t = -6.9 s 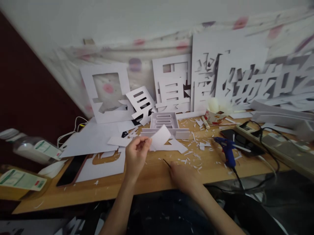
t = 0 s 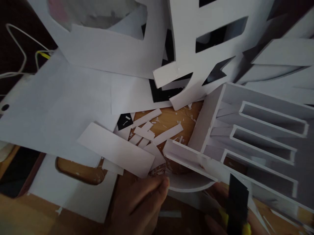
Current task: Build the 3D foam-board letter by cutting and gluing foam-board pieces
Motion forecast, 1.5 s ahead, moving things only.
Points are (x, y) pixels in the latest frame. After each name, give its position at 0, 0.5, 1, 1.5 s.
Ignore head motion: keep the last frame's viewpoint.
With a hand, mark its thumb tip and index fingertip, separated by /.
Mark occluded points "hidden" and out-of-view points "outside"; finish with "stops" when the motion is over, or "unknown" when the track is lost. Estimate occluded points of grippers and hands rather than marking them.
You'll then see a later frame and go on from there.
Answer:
small curved white foam-board strip: (192, 185) (192, 184) (190, 181) (185, 178)
yellow and black utility knife: hidden hidden (240, 222) outside
left hand: (161, 190)/(167, 182) (160, 187)/(171, 182) (164, 188)/(169, 183) (166, 184)/(162, 174)

